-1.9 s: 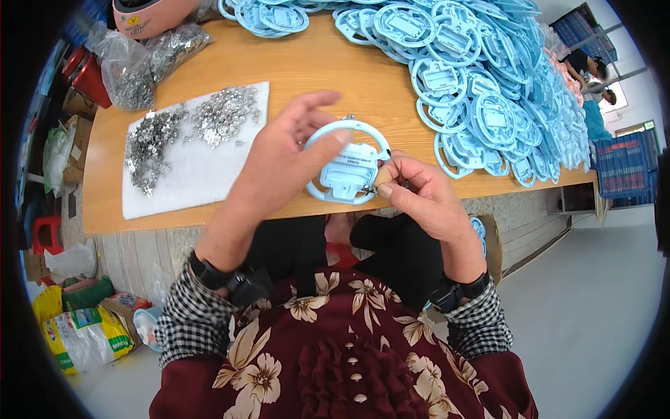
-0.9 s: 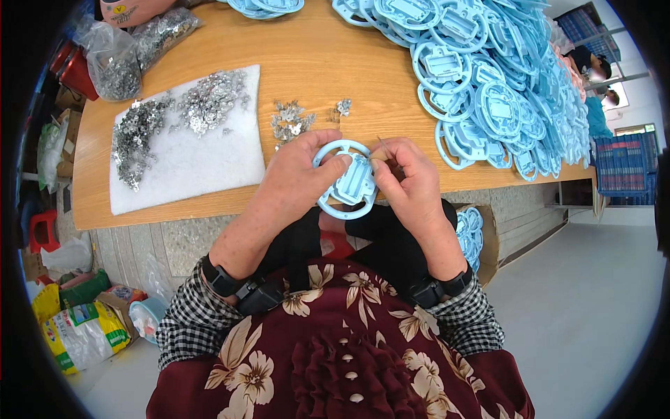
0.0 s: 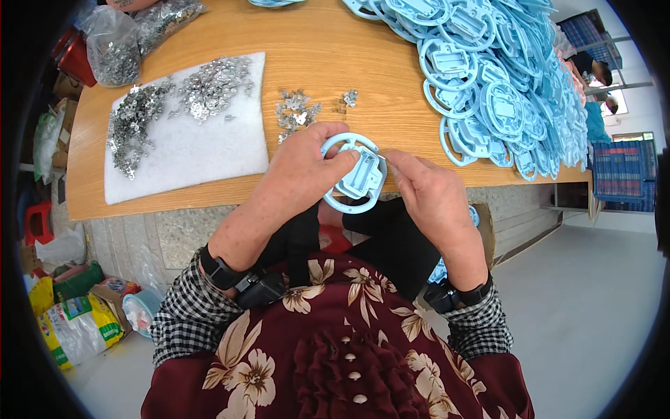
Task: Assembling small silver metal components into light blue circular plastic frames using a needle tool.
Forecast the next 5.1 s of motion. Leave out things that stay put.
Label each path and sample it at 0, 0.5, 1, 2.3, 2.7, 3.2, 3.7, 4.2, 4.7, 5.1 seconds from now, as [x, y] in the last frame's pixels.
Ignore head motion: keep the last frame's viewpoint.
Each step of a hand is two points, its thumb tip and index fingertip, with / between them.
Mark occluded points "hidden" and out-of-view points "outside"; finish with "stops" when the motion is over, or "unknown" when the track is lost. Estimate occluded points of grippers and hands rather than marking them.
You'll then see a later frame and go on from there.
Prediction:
light blue circular plastic frame: [353, 173] [358, 172] [347, 169] [334, 165] [335, 173] [319, 182] [312, 205] [307, 215] [315, 187] [339, 159]
thin metal needle tool: [402, 142] [410, 145] [417, 134] hidden hidden [399, 112] [309, 99] [237, 114] [339, 70] [401, 115]
small silver metal contact: hidden hidden hidden hidden hidden hidden hidden hidden [315, 108] [371, 140]
left hand: [354, 154]/[339, 134] [356, 152]/[350, 133] [340, 141]/[359, 134] [340, 146]/[337, 128] [340, 153]/[326, 135] [321, 172]/[325, 143] [316, 194]/[326, 171] [316, 207]/[326, 190] [312, 165]/[323, 153] [331, 142]/[325, 133]
right hand: [394, 175]/[390, 153] [399, 156]/[393, 154] [409, 151]/[399, 141] [401, 135]/[387, 137] [425, 109]/[412, 125] [416, 102]/[406, 124] [310, 102]/[310, 94] [244, 117]/[241, 109] [321, 107]/[332, 117] [379, 141]/[378, 146]

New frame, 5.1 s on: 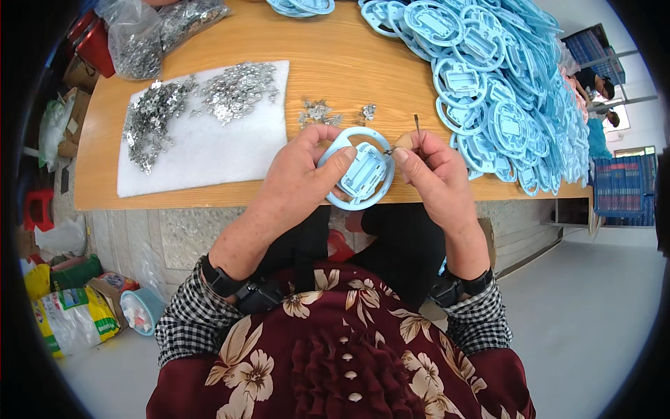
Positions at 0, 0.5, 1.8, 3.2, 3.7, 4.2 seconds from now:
light blue circular plastic frame: [357, 169] [363, 172] [362, 179] [361, 175] [366, 178] [366, 180]
thin metal needle tool: [418, 130] [411, 137] [384, 151] hidden hidden hidden
left hand: [351, 152]/[344, 143] [361, 157]/[354, 143] [363, 162]/[359, 148] [364, 160]/[366, 150] [361, 162]/[365, 162] [363, 165]/[365, 158]
right hand: [397, 153]/[394, 158] [393, 157]/[395, 161] [380, 166]/[388, 159] [403, 178]/[398, 169] [420, 173]/[392, 149] [415, 178]/[390, 153]

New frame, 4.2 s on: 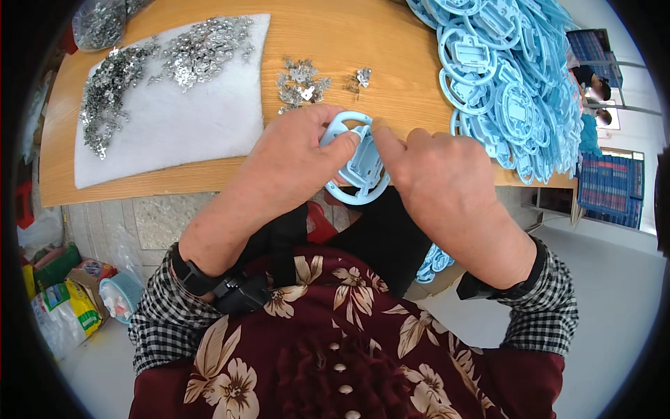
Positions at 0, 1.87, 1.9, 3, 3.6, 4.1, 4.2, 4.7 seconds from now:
light blue circular plastic frame: [356, 158] [352, 159] [353, 159] [315, 192] [287, 219] [274, 217] [284, 218] [302, 212]
thin metal needle tool: hidden [404, 129] [404, 130] [393, 86] [276, 51] [364, 79] [393, 83] [369, 91]
left hand: [353, 142]/[355, 132] [363, 146]/[380, 164] [365, 147]/[381, 164] [289, 165]/[338, 151] [282, 189]/[302, 164] [272, 184]/[290, 162] [280, 184]/[297, 163] [302, 177]/[315, 157]
right hand: [414, 160]/[387, 129] [374, 146]/[380, 148] [375, 146]/[381, 147] [390, 106]/[386, 102] [283, 63]/[284, 52] [363, 89]/[366, 77] [389, 98]/[391, 88] [366, 106]/[375, 96]

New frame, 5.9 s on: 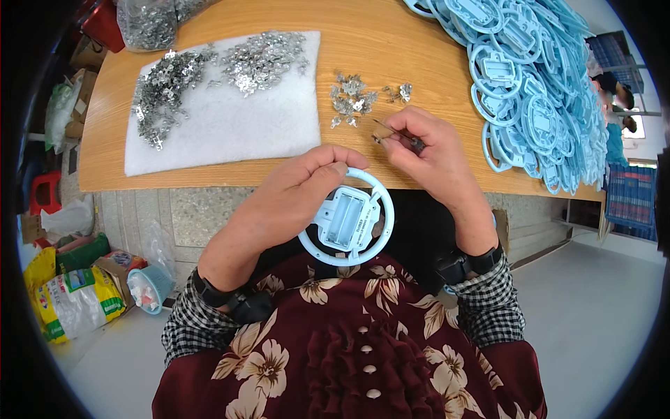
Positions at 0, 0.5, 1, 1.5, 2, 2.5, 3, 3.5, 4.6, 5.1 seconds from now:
light blue circular plastic frame: [347, 217] [368, 201] [372, 193] [371, 180] [370, 182] [389, 190] [359, 162] [363, 175] [407, 166] hidden
thin metal needle tool: [394, 130] [419, 134] [419, 121] [410, 155] [395, 185] [442, 153] [450, 142] [426, 149] [460, 167] [518, 264]
small silver metal contact: [377, 139] [394, 145] [401, 143] [396, 158] hidden hidden hidden hidden hidden hidden
left hand: [341, 168]/[360, 170] [387, 150]/[387, 163] [395, 149]/[388, 157] [372, 128]/[376, 136] [371, 129]/[374, 136] [389, 164]/[400, 144] [367, 133]/[393, 150] [375, 152]/[406, 174] [357, 116]/[404, 144] [382, 61]/[372, 62]
right hand: [387, 145]/[387, 129] [409, 159]/[407, 148] [411, 146]/[410, 145] [403, 167]/[409, 160] [409, 183]/[402, 160] [424, 160]/[409, 173] [422, 156]/[411, 154] [401, 172]/[393, 167] [441, 176]/[428, 187] [513, 261]/[511, 263]

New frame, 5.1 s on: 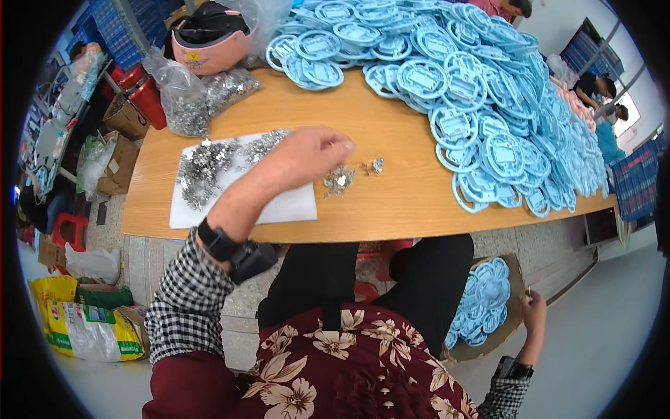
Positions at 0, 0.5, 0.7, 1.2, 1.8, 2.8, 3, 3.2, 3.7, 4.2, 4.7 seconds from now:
light blue circular plastic frame: [315, 73] [318, 72] [331, 74] [376, 186] [371, 201] [321, 223] [321, 225] [322, 224] [329, 224] [337, 228] [352, 216]
thin metal needle tool: [528, 293] [505, 264] [491, 247] [430, 183] [426, 199] [389, 162] [395, 156] [387, 168] [417, 157] [405, 168] [410, 168]
left hand: [348, 144]/[347, 145] [305, 77]/[312, 71] [321, 66]/[325, 59] [354, 165]/[357, 169] [352, 197]/[359, 195] [333, 216]/[340, 217] [333, 219]/[340, 220] [333, 220]/[340, 221] [340, 215]/[347, 215] [346, 216]/[352, 217] [366, 190]/[363, 187]
right hand: [521, 292]/[521, 295] [470, 252]/[469, 246] [456, 236]/[454, 237] [412, 189]/[403, 189] [408, 206]/[399, 210] [387, 166]/[388, 160] [389, 164]/[392, 158] [387, 176]/[391, 171] [402, 175]/[406, 180] [410, 174]/[415, 169] [404, 183]/[412, 183]

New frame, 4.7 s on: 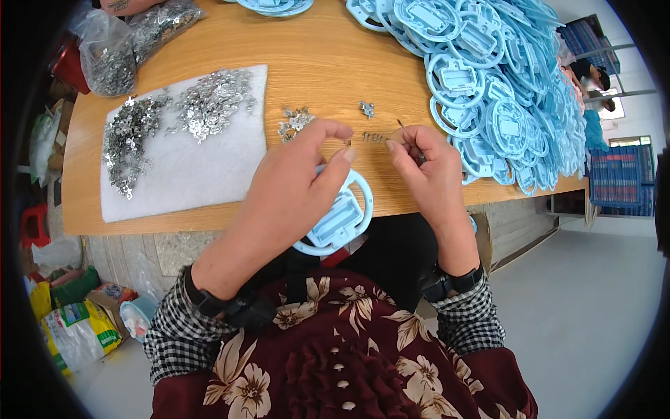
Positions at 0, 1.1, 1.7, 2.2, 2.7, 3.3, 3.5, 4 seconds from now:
light blue circular plastic frame: [332, 212] [369, 215] [355, 187] [363, 227] [361, 222] [347, 204] stops
thin metal needle tool: [403, 128] [416, 130] [421, 127] [408, 152] [410, 159] [395, 180] [383, 182] [372, 183]
small silver metal contact: [385, 138] [394, 145] [397, 138] [393, 180] [387, 173] [382, 193] hidden hidden
left hand: [346, 159]/[341, 151] [385, 160]/[380, 158] [359, 132]/[357, 135] [386, 185]/[378, 182] [380, 182]/[373, 185] [349, 157]/[354, 157] [348, 157]/[353, 157] [357, 181]/[353, 161]
right hand: [393, 146]/[403, 146] [402, 148]/[397, 164] [403, 148]/[403, 156] [400, 170]/[402, 173] [393, 185]/[395, 186] [391, 199]/[399, 195] [386, 197]/[394, 195] [381, 198]/[392, 196]

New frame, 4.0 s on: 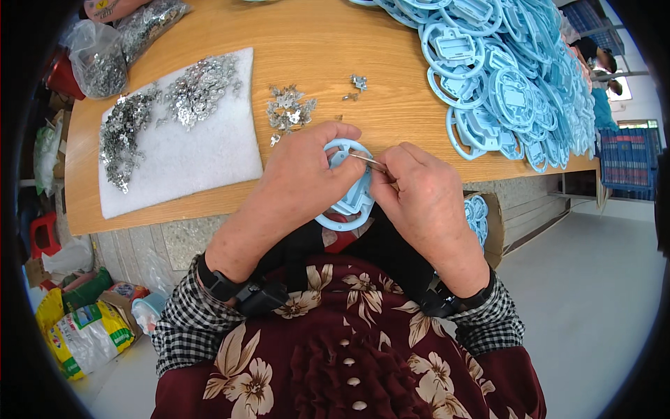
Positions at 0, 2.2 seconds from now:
left hand: [351, 158]/[347, 138] [340, 134]/[343, 134]
right hand: [378, 175]/[389, 171] [398, 193]/[385, 163]

